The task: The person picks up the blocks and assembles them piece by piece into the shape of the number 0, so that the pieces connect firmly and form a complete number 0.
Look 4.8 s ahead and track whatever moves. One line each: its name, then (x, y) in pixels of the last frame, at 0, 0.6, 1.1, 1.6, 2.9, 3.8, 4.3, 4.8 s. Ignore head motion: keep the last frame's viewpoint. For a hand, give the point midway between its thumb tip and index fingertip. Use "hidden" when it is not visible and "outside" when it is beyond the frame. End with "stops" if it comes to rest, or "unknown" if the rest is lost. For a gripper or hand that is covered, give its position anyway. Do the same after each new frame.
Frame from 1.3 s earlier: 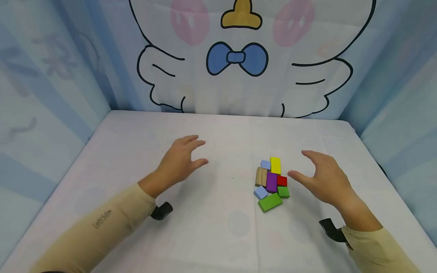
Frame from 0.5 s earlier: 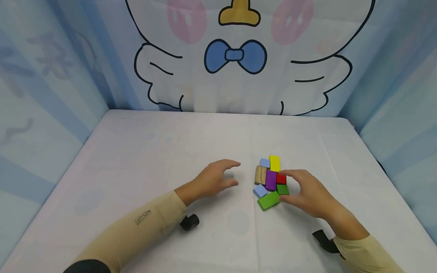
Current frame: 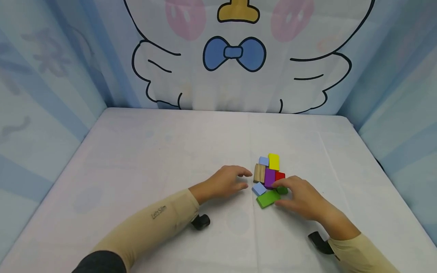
small green block: (283, 190) (283, 190) (283, 190) (283, 190) (281, 176) stops
left hand: (251, 181) (258, 185) (260, 185) (261, 187) (263, 187) (264, 188) (263, 189) (262, 191)
right hand: (273, 194) (274, 195) (275, 194) (275, 194) (274, 192) (277, 198) (278, 200) (281, 200)

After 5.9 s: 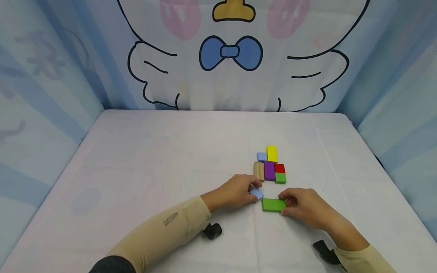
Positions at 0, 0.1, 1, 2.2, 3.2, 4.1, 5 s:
right hand: (280, 204) (279, 204) (278, 205) (280, 191) (284, 181) stops

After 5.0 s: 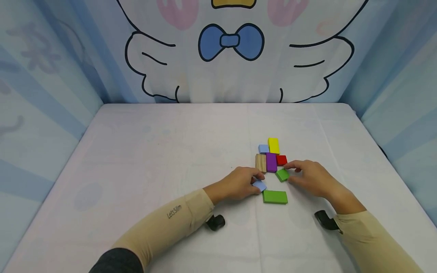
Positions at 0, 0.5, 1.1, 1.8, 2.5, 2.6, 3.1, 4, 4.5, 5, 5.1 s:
small green block: (283, 175) (283, 174) (284, 177) (287, 182) (288, 186) stops
right hand: (286, 174) (284, 173) (286, 176) (290, 183) (290, 188) stops

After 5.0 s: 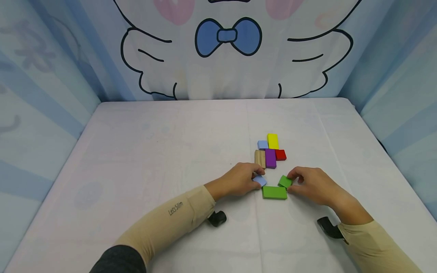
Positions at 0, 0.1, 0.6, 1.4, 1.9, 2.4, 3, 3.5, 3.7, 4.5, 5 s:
purple block: (270, 159) (270, 159) (270, 159) (270, 159) (270, 159) (271, 158) (272, 160) (279, 162) (281, 163) (287, 165) (287, 166)
small red block: (281, 155) (281, 155) (281, 155) (281, 155) (278, 146) stops
right hand: (287, 184) (287, 184) (287, 179) (279, 165) (276, 160) (274, 157) (276, 159) (282, 162) (284, 162) (291, 164) (290, 165)

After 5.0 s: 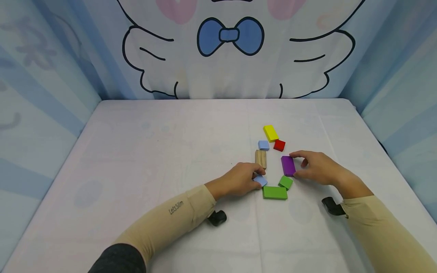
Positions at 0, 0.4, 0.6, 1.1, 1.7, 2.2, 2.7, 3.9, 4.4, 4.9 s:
right hand: (291, 165) (291, 166) (291, 166) (291, 166) (290, 166) (290, 167) (290, 166) (290, 166) (289, 156) (284, 146)

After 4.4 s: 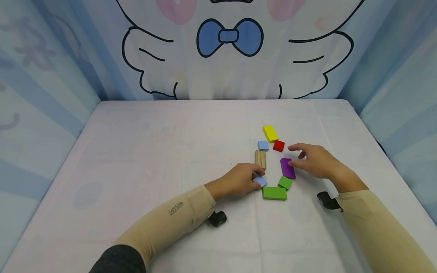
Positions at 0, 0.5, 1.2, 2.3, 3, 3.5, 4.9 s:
right hand: (288, 156) (283, 146) (282, 145) (280, 143) (279, 145) (280, 149) (281, 150)

